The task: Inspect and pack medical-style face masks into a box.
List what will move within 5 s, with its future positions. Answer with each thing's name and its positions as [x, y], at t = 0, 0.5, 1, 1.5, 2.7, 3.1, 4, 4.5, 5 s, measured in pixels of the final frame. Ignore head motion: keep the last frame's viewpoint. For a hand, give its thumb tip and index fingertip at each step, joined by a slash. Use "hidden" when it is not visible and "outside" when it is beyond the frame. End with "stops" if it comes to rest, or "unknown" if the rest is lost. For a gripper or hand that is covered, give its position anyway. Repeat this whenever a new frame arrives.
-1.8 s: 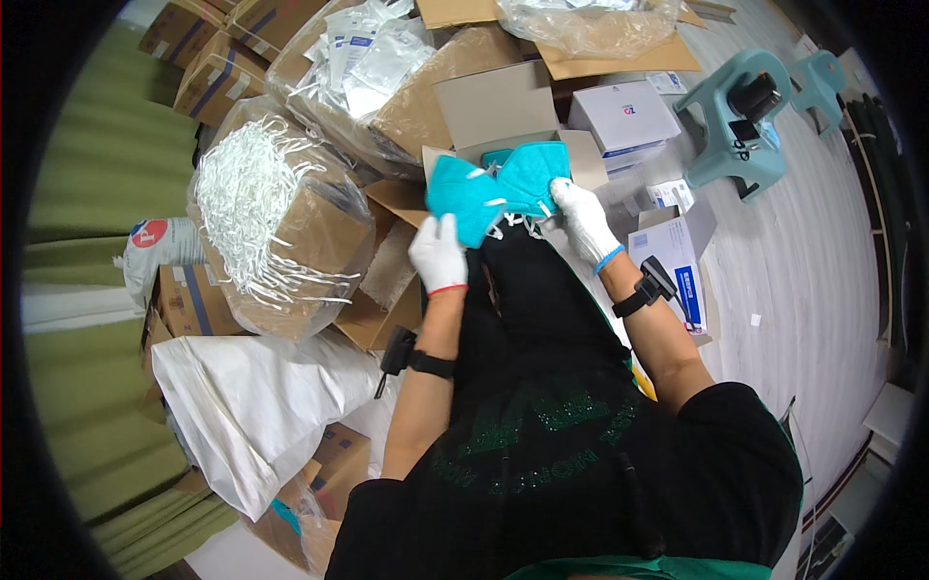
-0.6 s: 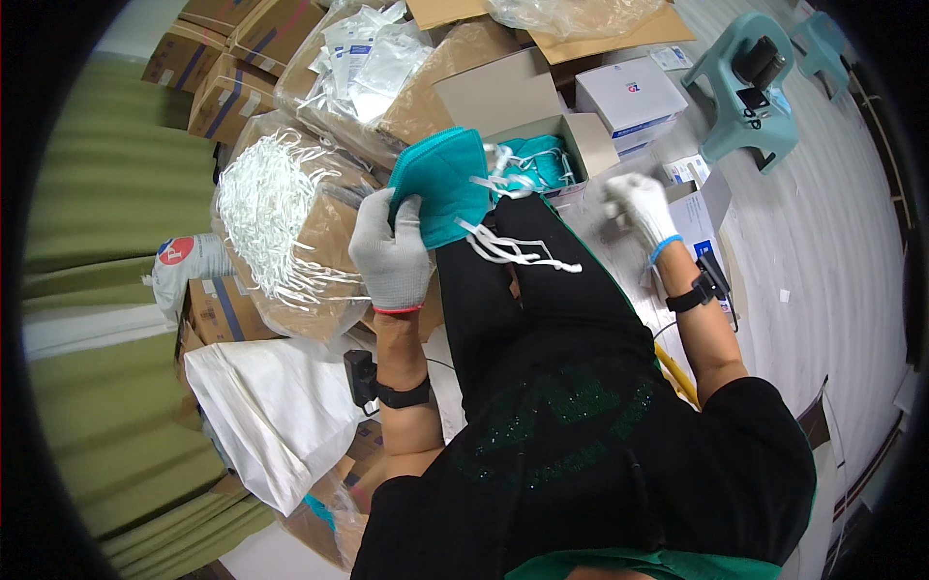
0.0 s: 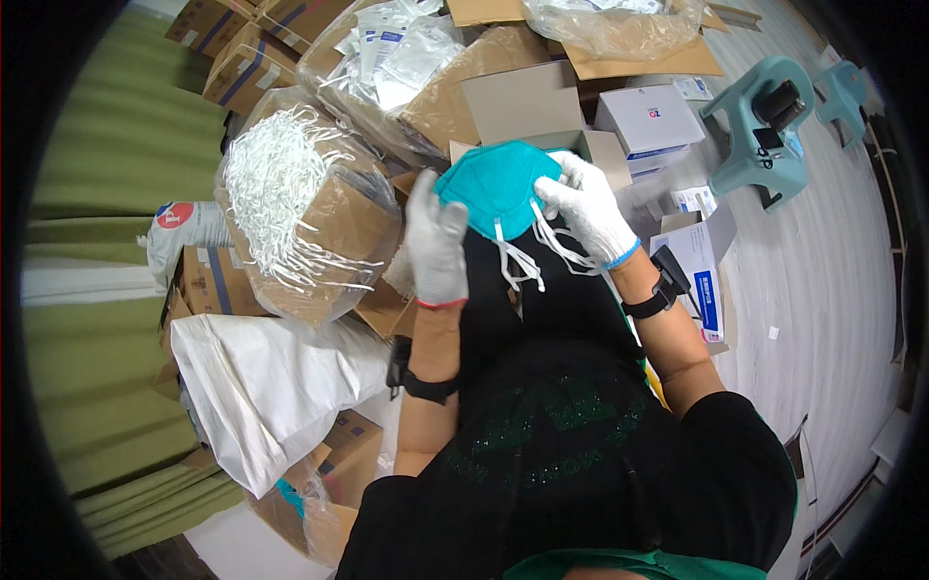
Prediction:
stack of teal face masks: [499, 186] [469, 195] [501, 218] [460, 253] [443, 222] [489, 237] [210, 438] hidden hidden
bunch of white elastic straps: [534, 254] [549, 267] [533, 173] [588, 128] [485, 231] [512, 183] [504, 168] [496, 153] [502, 178]
left hand: [470, 203]/[435, 174] [465, 211]/[465, 201] [515, 221]/[526, 233] [463, 273]/[475, 315] [460, 213]/[455, 220] [494, 239]/[494, 237] [213, 448]/[208, 456] [396, 258]/[397, 236] [467, 218]/[482, 223]
right hand: [536, 187]/[531, 171] [522, 208]/[515, 229] [539, 182]/[546, 186] [571, 117]/[562, 126] [468, 199]/[475, 207] [497, 178]/[504, 187] [604, 168]/[599, 169] [475, 105]/[469, 112] [489, 114]/[481, 124]

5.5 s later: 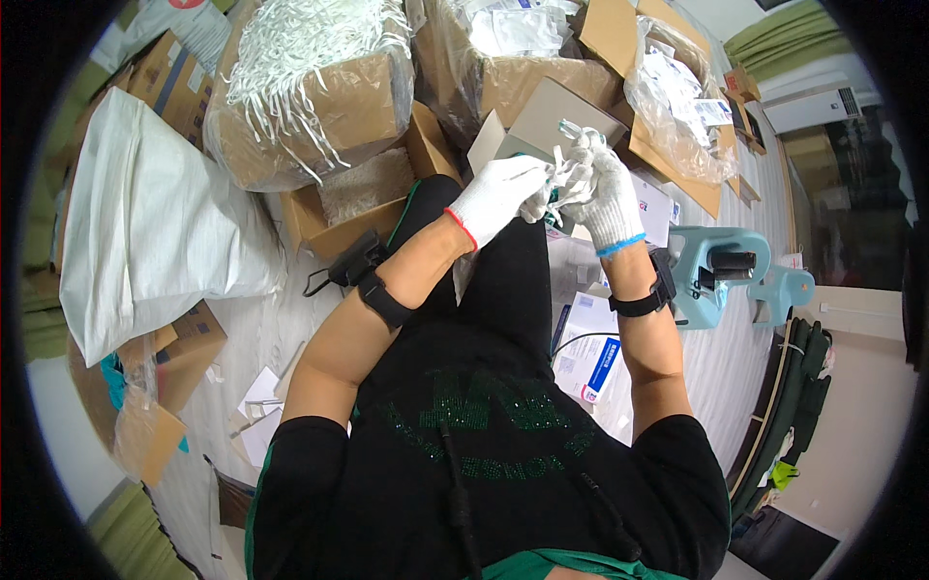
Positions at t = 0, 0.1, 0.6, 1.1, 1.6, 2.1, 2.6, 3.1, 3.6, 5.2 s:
bunch of white elastic straps: [569, 177] [568, 177] [559, 208] [487, 264] [564, 361] [628, 227] [594, 231] [585, 231] [581, 275] [585, 241]
left hand: [540, 171]/[553, 182] [543, 175]/[553, 190] [498, 219]/[492, 238] [465, 268]/[459, 266] [472, 371]/[449, 369] [528, 241]/[538, 259] [575, 246]/[581, 250] [579, 244]/[583, 258] [558, 277]/[545, 292] [567, 252]/[556, 273]
right hand: [594, 139]/[590, 136] [597, 139]/[591, 137] [631, 170]/[627, 172] [468, 244]/[464, 279] [586, 373]/[584, 377] [662, 188]/[659, 200] [628, 189]/[628, 197] [625, 194]/[612, 202] [600, 225]/[579, 237] [622, 199]/[609, 204]

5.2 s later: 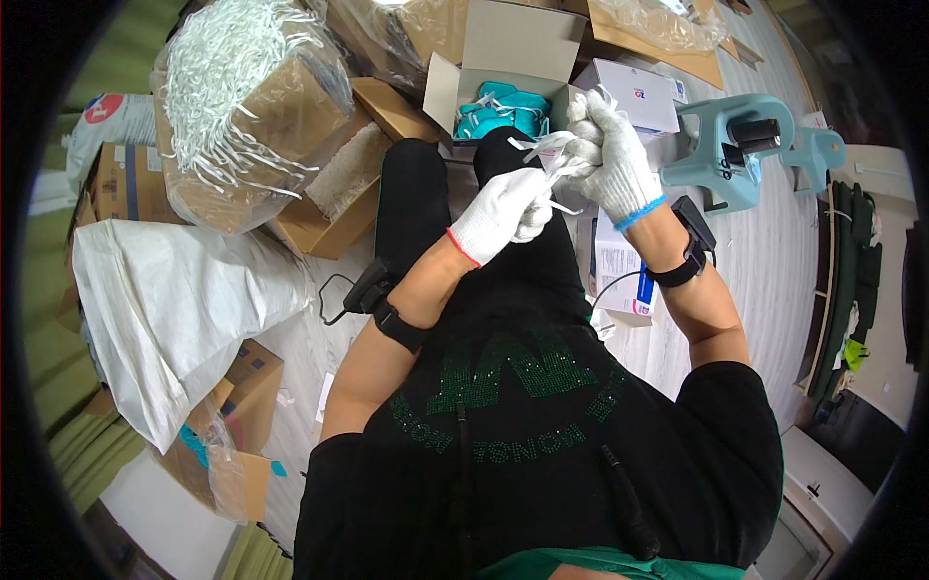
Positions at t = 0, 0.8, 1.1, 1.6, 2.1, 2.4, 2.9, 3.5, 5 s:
bunch of white elastic straps: [563, 157] [553, 145] [552, 142] [525, 233] [596, 296] [550, 182] [495, 178] [435, 184] hidden
left hand: [544, 177]/[541, 204] [524, 170]/[519, 127] [511, 163]/[508, 113] [506, 257]/[502, 250] [329, 272]/[329, 269] [312, 162]/[323, 168] [443, 168]/[475, 201] [421, 172]/[429, 174] [147, 50]/[137, 39]
right hand: [592, 94]/[579, 104] [591, 90]/[571, 105] [601, 89]/[581, 96] [505, 252]/[542, 262] [624, 279]/[610, 265] [553, 134]/[536, 151] [482, 142]/[483, 165] [423, 253]/[420, 200] [546, 159]/[534, 166]

